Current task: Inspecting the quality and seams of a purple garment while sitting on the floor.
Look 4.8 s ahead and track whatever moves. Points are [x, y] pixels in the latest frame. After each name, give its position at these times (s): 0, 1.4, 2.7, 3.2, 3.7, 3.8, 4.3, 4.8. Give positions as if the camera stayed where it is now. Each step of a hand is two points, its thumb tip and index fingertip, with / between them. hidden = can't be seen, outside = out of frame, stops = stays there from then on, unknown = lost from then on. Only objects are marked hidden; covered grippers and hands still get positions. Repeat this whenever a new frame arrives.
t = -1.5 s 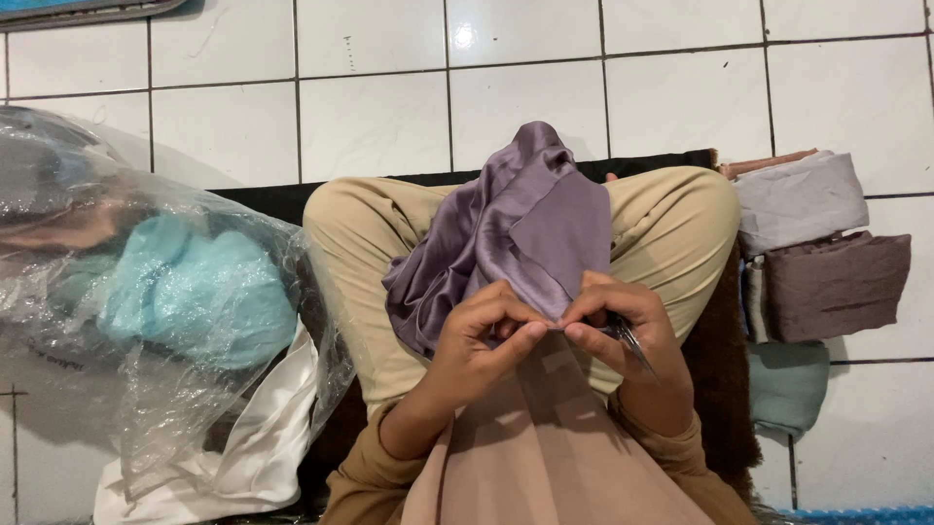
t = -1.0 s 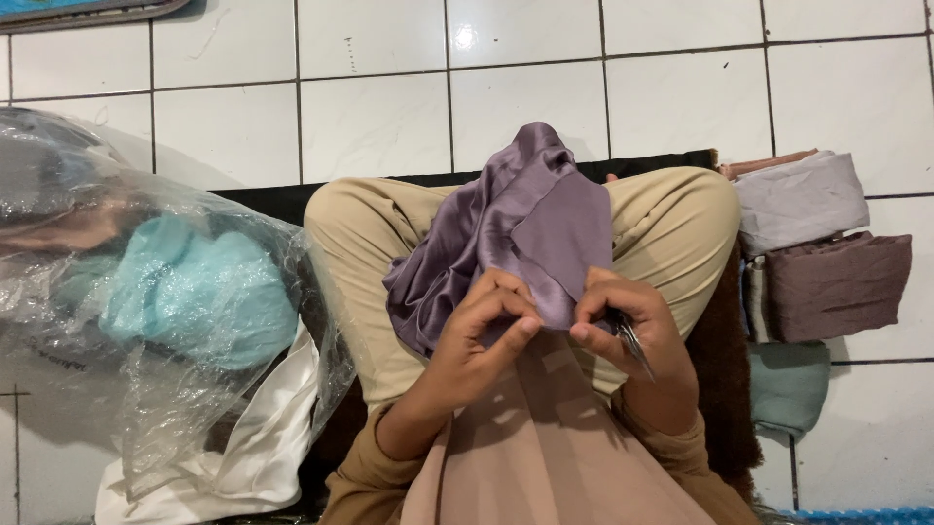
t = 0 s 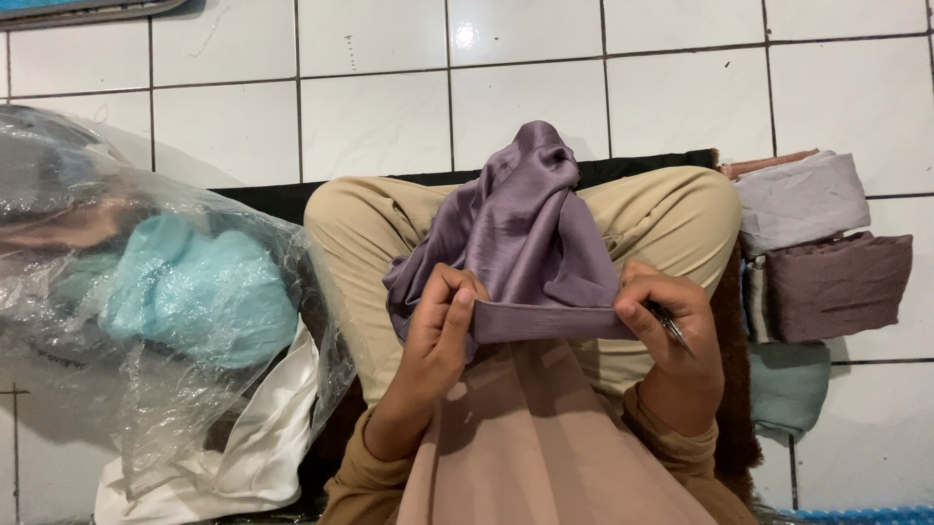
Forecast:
small black thread snips: [667, 325] [650, 327] [602, 311] [582, 322] [578, 322] [578, 322] [603, 340] [641, 319]
left hand: [462, 287]/[477, 305] [519, 315]/[463, 299] [523, 321]/[467, 303] [528, 323]/[468, 311] [531, 321]/[472, 314] [530, 322]/[471, 316] [523, 323]/[465, 312] [508, 314]/[453, 305]
right hand: [616, 300]/[616, 324] [590, 300]/[595, 333] [562, 319]/[592, 282] [567, 313]/[576, 307] [566, 309]/[576, 311] [567, 308]/[574, 311] [561, 322]/[550, 315] [598, 304]/[601, 318]

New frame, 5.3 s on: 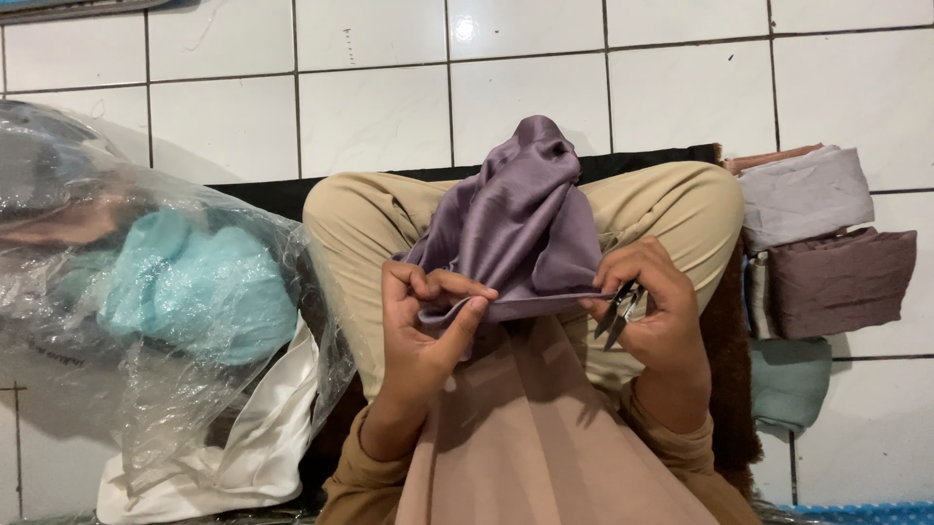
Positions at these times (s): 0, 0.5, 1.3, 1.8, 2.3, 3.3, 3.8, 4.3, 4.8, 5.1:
small black thread snips: [619, 312] [603, 334] [588, 343] [612, 324] [665, 318] [632, 316] [631, 305] [595, 334] [605, 332] [605, 331]
left hand: [479, 300]/[423, 298] [566, 373]/[555, 312] [520, 316]/[513, 317] [486, 314]/[488, 314] [456, 305]/[460, 308] [571, 357]/[550, 295] [553, 325]/[542, 321] [548, 315]/[543, 313] [528, 302]/[536, 311] [542, 318]/[542, 313]
right hand: [575, 299]/[603, 296] [555, 325]/[577, 314] [525, 351]/[530, 321] [557, 321]/[563, 317] [606, 301]/[620, 303] [579, 294]/[563, 305] [585, 291]/[582, 279] [544, 308]/[547, 304] [555, 306]/[557, 313] [555, 307]/[560, 313]

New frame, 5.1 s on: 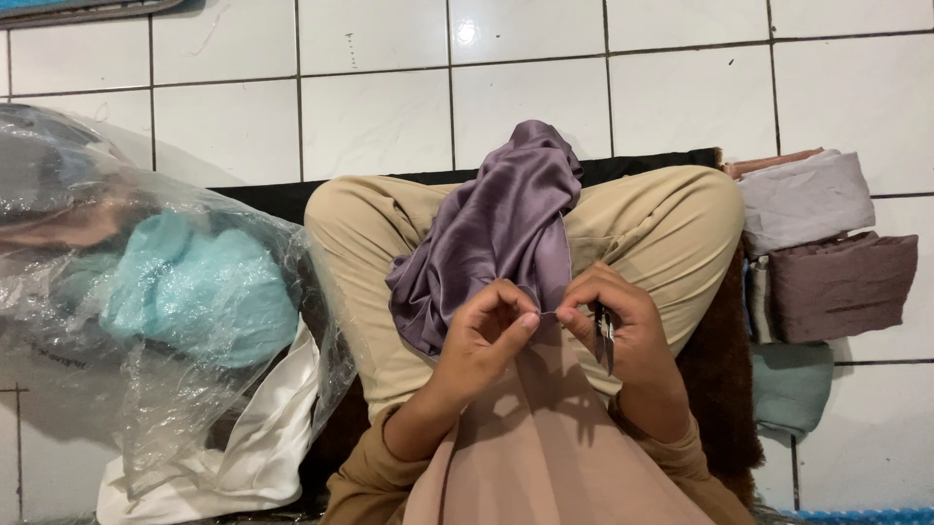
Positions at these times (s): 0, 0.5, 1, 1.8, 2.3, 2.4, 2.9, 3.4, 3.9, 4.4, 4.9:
small black thread snips: [604, 334] [591, 325] [567, 302] [568, 306] [568, 308] [568, 308] [574, 309] [571, 311] [568, 312] [567, 311] [584, 310]
right hand: [554, 310]/[560, 316] [547, 319]/[558, 297] [555, 307]/[564, 285] [555, 307]/[562, 295] [555, 308]/[562, 299] [556, 306]/[561, 300] [564, 311]/[571, 297] [563, 311]/[567, 300] [557, 305]/[565, 301] [556, 304]/[565, 304] [551, 312]/[543, 308]

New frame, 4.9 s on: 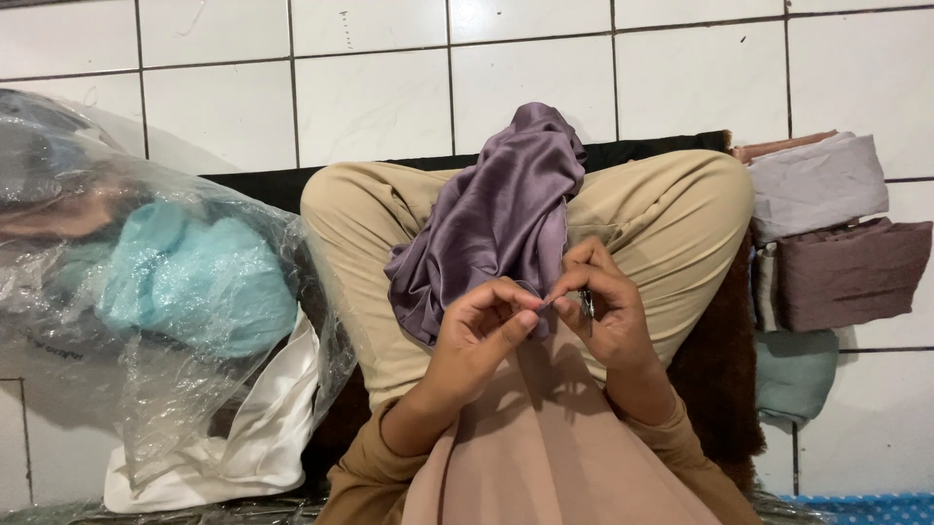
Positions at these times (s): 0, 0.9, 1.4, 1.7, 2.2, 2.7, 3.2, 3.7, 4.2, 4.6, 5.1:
right hand: [552, 305]/[544, 300] [564, 293]/[591, 263] [569, 302]/[581, 289] [575, 295]/[583, 290] [577, 295]/[580, 300] [579, 305]/[592, 285] [554, 291]/[556, 303] [557, 298]/[567, 272] [560, 309]/[569, 289] [565, 303]/[571, 293] [562, 301]/[573, 292]

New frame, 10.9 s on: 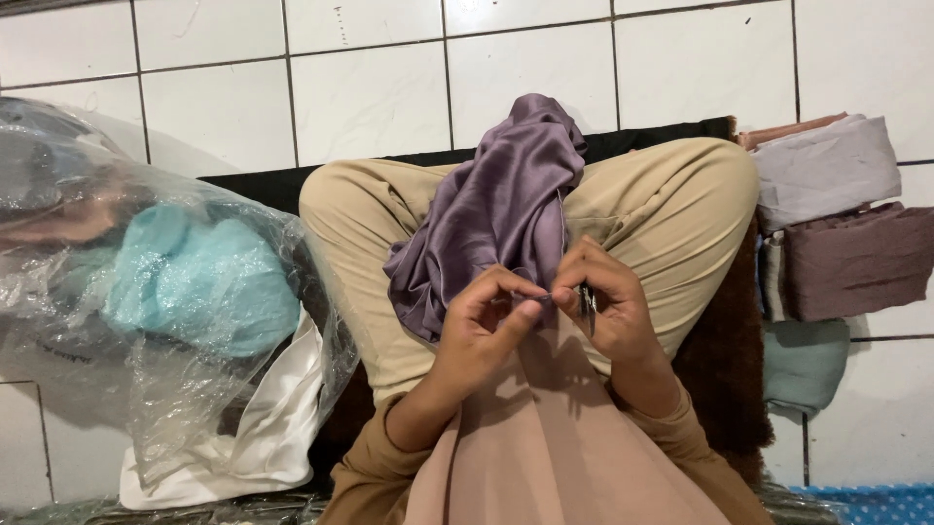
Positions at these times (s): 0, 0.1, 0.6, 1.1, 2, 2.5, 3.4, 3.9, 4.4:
small black thread snips: [587, 300] [588, 300] [615, 292] [568, 309] stops
left hand: [537, 300]/[544, 293] [539, 302]/[543, 294] [521, 305]/[502, 322] [517, 315]/[492, 306] [517, 312]/[495, 301] [520, 314]/[498, 304] [524, 316]/[501, 306] [523, 316]/[501, 304] [512, 309]/[491, 297]
right hand: [548, 292]/[549, 302] [549, 293]/[551, 304] [583, 278]/[568, 278] [566, 310]/[574, 301] [569, 297]/[571, 297] [570, 297]/[572, 298] [569, 299]/[570, 300] [569, 297]/[570, 301] [568, 307]/[571, 293]

